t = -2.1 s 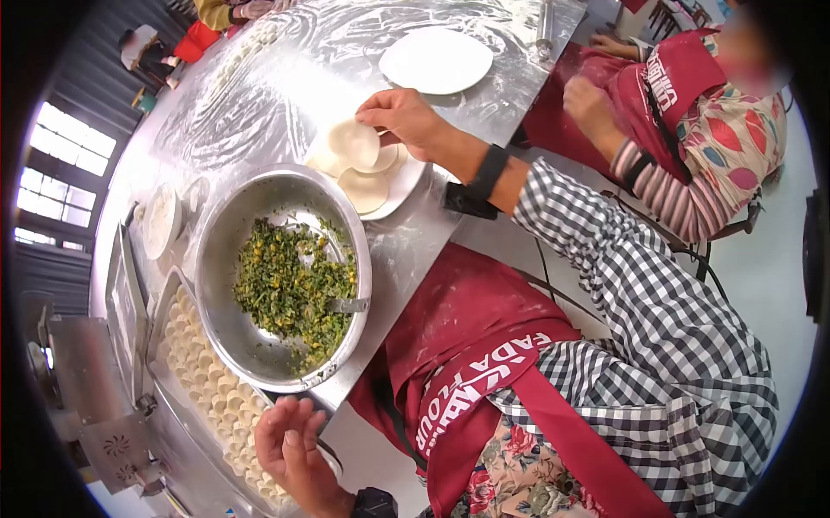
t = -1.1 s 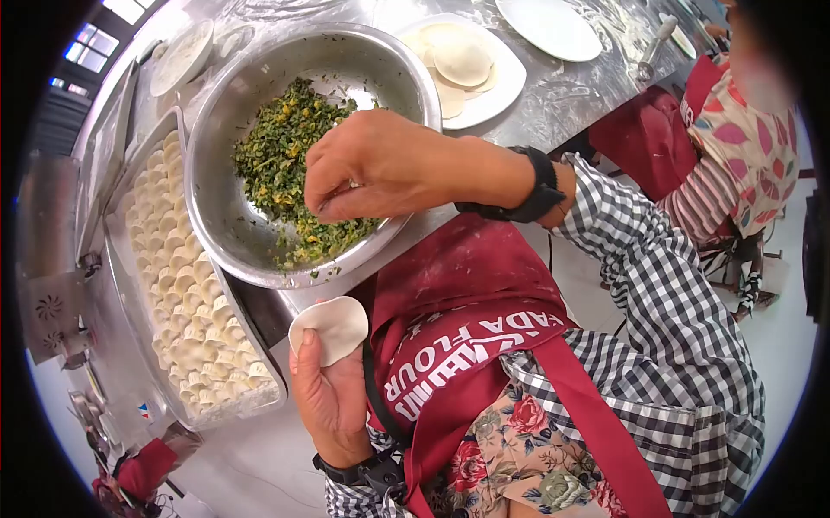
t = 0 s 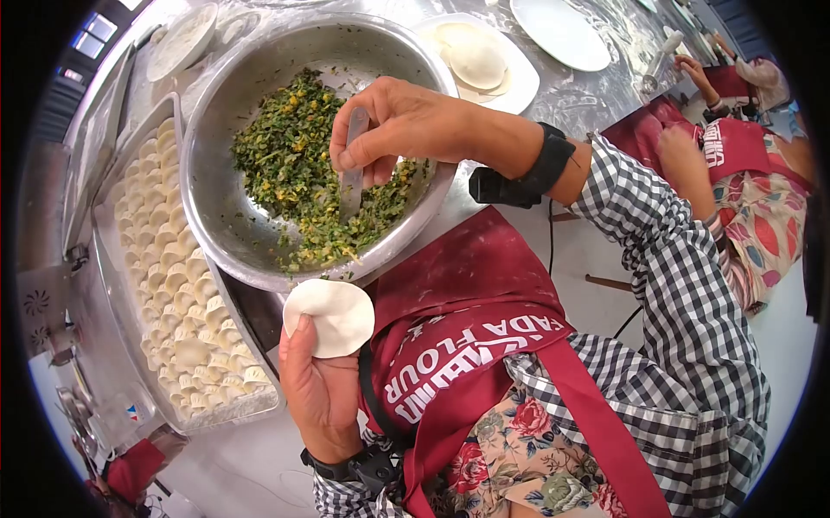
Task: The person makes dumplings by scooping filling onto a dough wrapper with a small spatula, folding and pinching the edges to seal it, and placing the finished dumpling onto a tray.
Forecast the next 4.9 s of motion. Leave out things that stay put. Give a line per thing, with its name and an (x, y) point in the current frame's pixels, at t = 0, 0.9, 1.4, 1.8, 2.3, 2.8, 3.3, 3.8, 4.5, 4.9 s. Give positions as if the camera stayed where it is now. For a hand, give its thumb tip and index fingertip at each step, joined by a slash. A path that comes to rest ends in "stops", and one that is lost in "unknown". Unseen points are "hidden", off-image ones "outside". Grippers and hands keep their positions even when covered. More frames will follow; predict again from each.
round dough wrapper (dumpling): (329, 317) (312, 341) (278, 324) (274, 296) (292, 254) (242, 296) (311, 335) (312, 342) (292, 284) (264, 322)
small metal spatula: (353, 162) (361, 146) (363, 142) (349, 115) (303, 232) (337, 207) (340, 202) (340, 176) (320, 285) (365, 245)
left hand: (298, 321)/(303, 289) (281, 340)/(285, 293) (247, 317)/(255, 286) (232, 297)/(250, 259) (242, 253)/(272, 218) (203, 305)/(219, 269) (270, 328)/(287, 302) (263, 337)/(289, 303) (238, 282)/(278, 239) (219, 326)/(243, 282)
right hand: (344, 161)/(340, 165) (337, 137)/(334, 134) (346, 122)/(343, 123) (361, 87)/(353, 88) (360, 235)/(350, 225) (372, 211)/(359, 199) (341, 189)/(337, 188) (343, 157)/(338, 152) (391, 293)/(380, 300) (417, 221)/(398, 210)

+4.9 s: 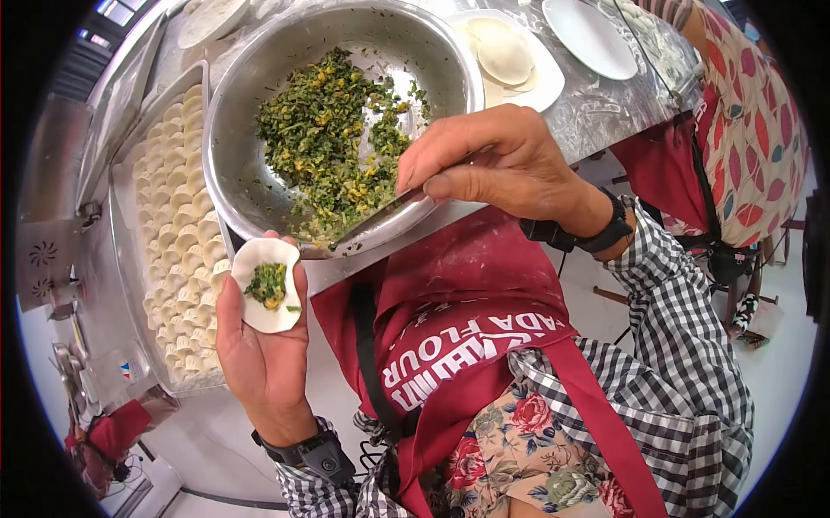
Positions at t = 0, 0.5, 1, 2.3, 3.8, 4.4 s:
round dough wrapper (dumpling): (267, 284) (294, 302) (322, 288) (325, 290) (366, 275) (371, 263)
small metal spatula: (377, 218) (358, 193) (335, 201) (362, 265) hidden hidden
left hand: (222, 282)/(252, 242) (253, 297)/(277, 263) (281, 277)/(303, 249) (282, 278)/(309, 250) (313, 262)/(347, 216) (331, 264)/(358, 218)
right hand: (430, 192)/(413, 179) (384, 174)/(373, 171) (350, 194)/(339, 190) (401, 271)/(394, 261) (380, 286)/(350, 244) (406, 275)/(418, 264)

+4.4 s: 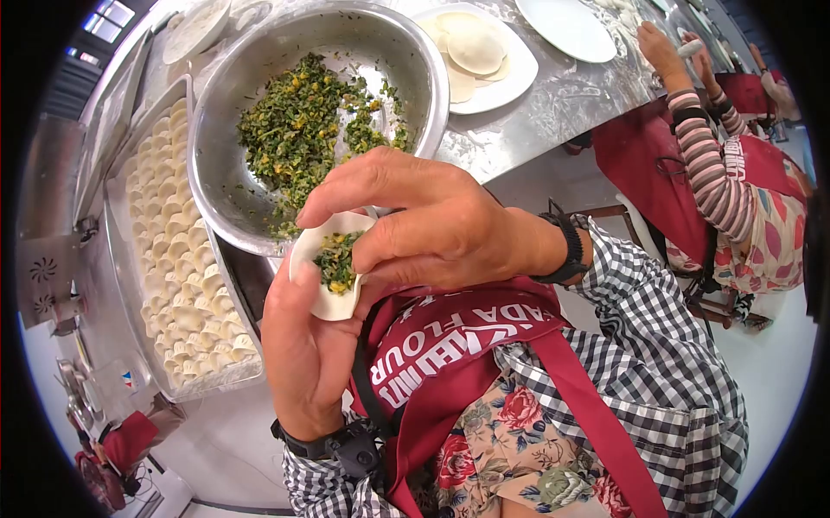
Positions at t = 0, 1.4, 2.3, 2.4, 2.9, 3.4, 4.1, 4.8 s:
round dough wrapper (dumpling): (335, 263) (329, 303) (305, 287) (304, 281) (302, 273) (296, 278) (303, 291) (309, 300)
left hand: (296, 265)/(326, 220) (365, 305)/(316, 245) (324, 313)/(296, 258) (322, 306)/(289, 249) (332, 283)/(291, 231) (330, 288)/(292, 234) (339, 293)/(294, 235) (349, 306)/(316, 242)
right hand: (369, 273)/(376, 262) (354, 284)/(349, 266) (367, 276)/(370, 246) (359, 279)/(363, 247) (336, 277)/(338, 247) (326, 266)/(323, 240) (330, 283)/(329, 264) (336, 303)/(336, 286)

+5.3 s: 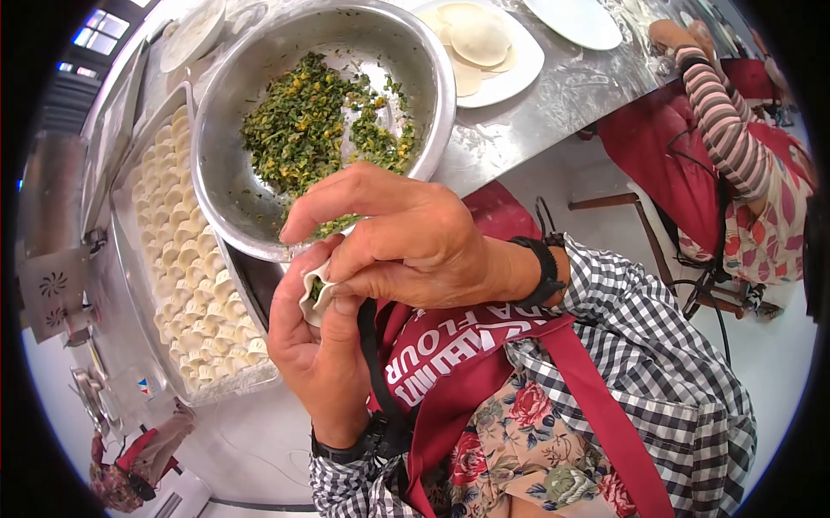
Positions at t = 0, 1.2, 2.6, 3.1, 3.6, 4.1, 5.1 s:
round dough wrapper (dumpling): (320, 293) (343, 276) (338, 277) (336, 285) (337, 278) (343, 276) (347, 280)
left hand: (341, 294)/(306, 244) (358, 288)/(330, 239) (336, 290)/(321, 242) (351, 289)/(324, 244) (336, 282)/(320, 239) (351, 281)/(316, 238) (349, 286)/(316, 239)

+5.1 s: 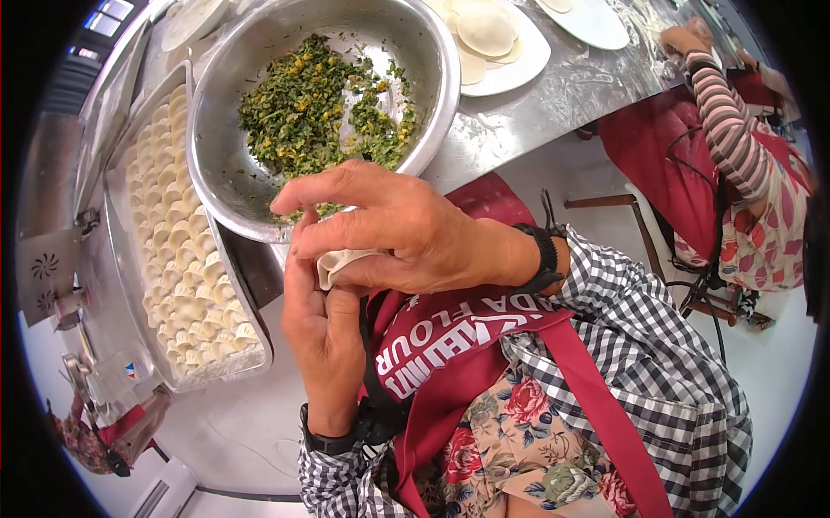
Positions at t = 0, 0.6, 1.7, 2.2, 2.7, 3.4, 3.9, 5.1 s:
round dough wrapper (dumpling): (340, 264) (323, 268) (346, 276) (366, 295) (377, 300) (362, 277) (345, 278) (339, 288)
left hand: (342, 270)/(310, 221) (317, 277)/(333, 227) (311, 294)/(339, 241) (283, 280)/(340, 240) (276, 284)/(346, 244) (293, 274)/(334, 228) (319, 273)/(330, 220) (297, 271)/(318, 221)
right hand: (337, 274)/(332, 259) (335, 267)/(325, 254) (347, 282)/(332, 272) (355, 292)/(332, 282) (358, 309)/(350, 297) (358, 291)/(362, 285) (347, 289)/(343, 279) (332, 296)/(319, 265)

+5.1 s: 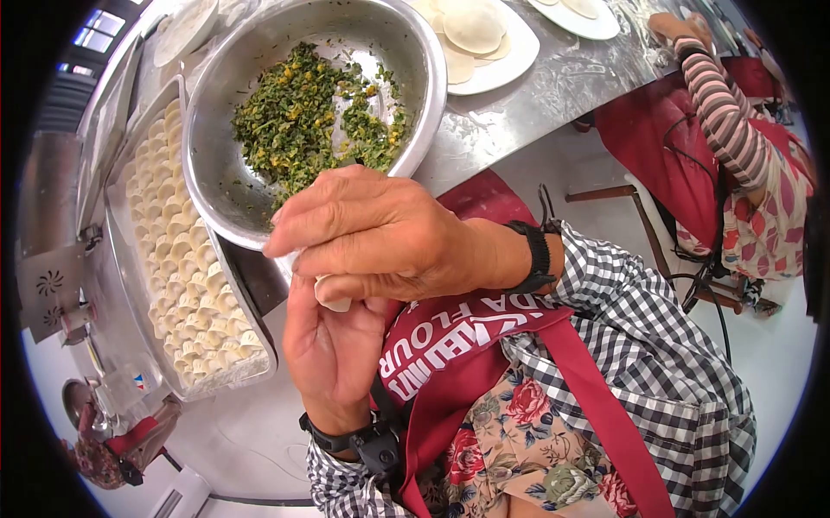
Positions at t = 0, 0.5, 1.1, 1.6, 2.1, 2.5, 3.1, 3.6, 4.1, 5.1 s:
round dough wrapper (dumpling): (335, 295) (335, 297) (271, 301) (279, 300) (287, 297) (293, 297) (309, 295) (325, 287) (328, 285) (343, 294)
left hand: (294, 280)/(312, 230) (296, 284)/(316, 236) (237, 308)/(252, 256) (250, 307)/(261, 257) (259, 301)/(270, 256) (262, 301)/(275, 254) (276, 298)/(293, 250) (284, 293)/(307, 246) (277, 289)/(311, 246) (280, 299)/(324, 258)
right hand: (326, 303)/(312, 274) (332, 306)/(322, 278) (464, 282)/(426, 247) (653, 376)/(608, 395) (505, 358)/(469, 329) (546, 400)/(520, 422) (498, 413)/(464, 432) (386, 441)/(361, 448) (354, 416)/(327, 412) (431, 311)/(446, 291)

